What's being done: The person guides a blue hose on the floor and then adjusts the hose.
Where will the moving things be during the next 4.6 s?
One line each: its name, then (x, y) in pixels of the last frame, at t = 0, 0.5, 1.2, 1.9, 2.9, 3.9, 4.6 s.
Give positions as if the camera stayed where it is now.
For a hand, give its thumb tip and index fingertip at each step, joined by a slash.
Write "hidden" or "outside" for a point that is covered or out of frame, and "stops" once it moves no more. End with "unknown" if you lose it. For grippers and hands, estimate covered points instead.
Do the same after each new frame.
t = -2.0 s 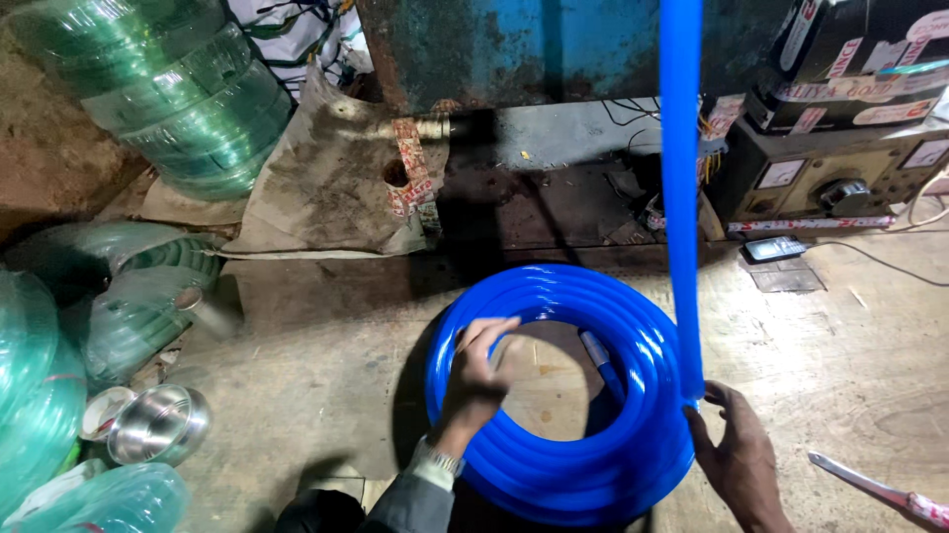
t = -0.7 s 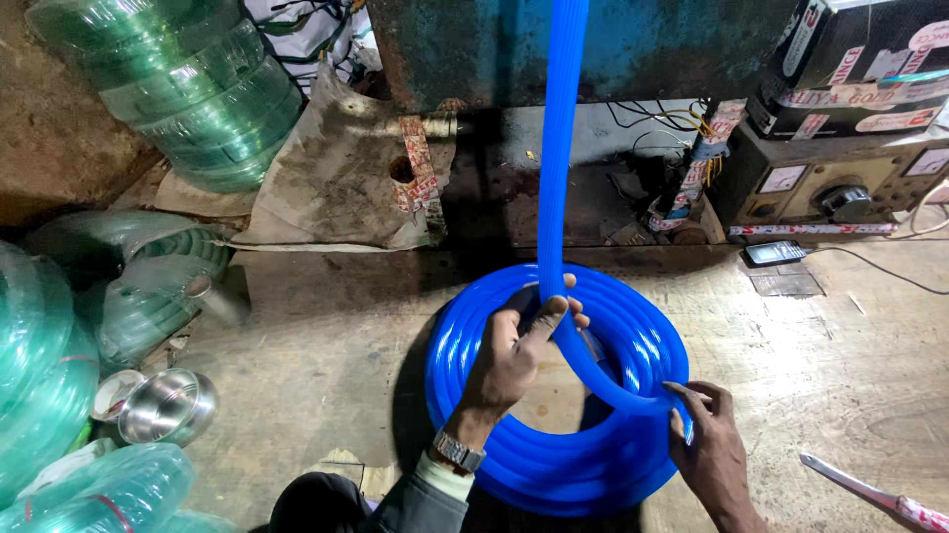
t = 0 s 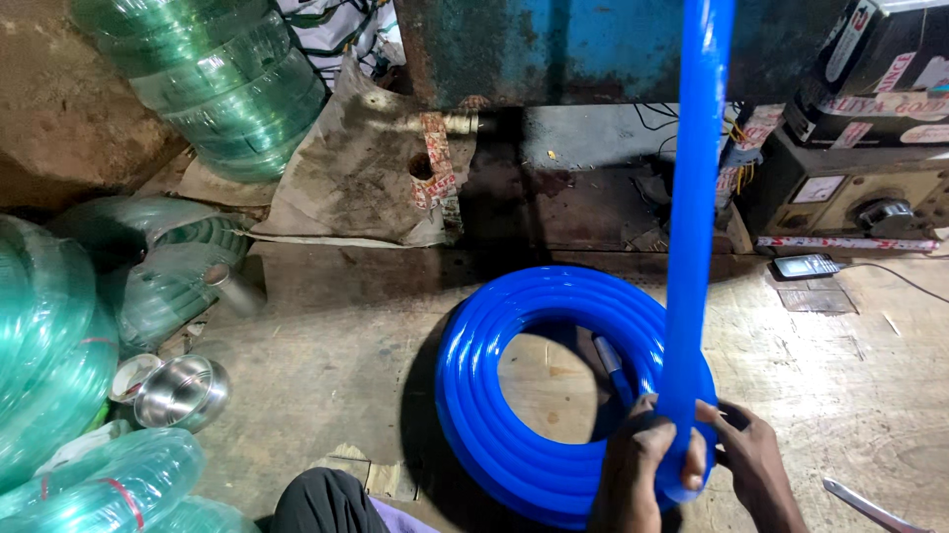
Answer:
left hand: (665, 418)/(710, 419) (659, 434)/(653, 461) (653, 444)/(638, 476) (630, 477)/(644, 493) (597, 468)/(606, 491) (499, 419)/(517, 427) (474, 413)/(492, 433)
right hand: (694, 403)/(696, 400) (742, 383)/(742, 366) (707, 394)/(702, 388) (698, 409)/(708, 395) (696, 430)/(716, 404) (679, 470)/(715, 437) outside/(628, 495)

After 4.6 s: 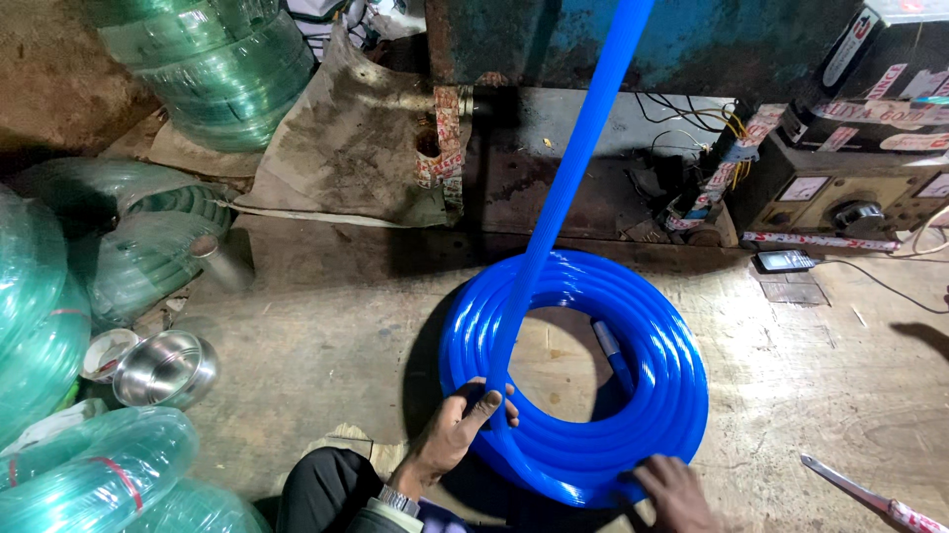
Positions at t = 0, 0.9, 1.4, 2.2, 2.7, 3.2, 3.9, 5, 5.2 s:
left hand: (500, 391)/(513, 411) (491, 370)/(498, 354) (465, 331)/(475, 346) (451, 340)/(466, 343) (444, 337)/(445, 355) (440, 335)/(437, 350) (446, 330)/(431, 315) (447, 324)/(436, 310) (448, 320)/(438, 307)
right hand: (633, 513)/(621, 473) (584, 505)/(572, 479) (565, 518)/(560, 484) (547, 521)/(541, 477) (515, 481)/(497, 454) (504, 481)/(490, 444) (483, 458)/(479, 429) (455, 427)/(453, 401) (456, 421)/(453, 399)

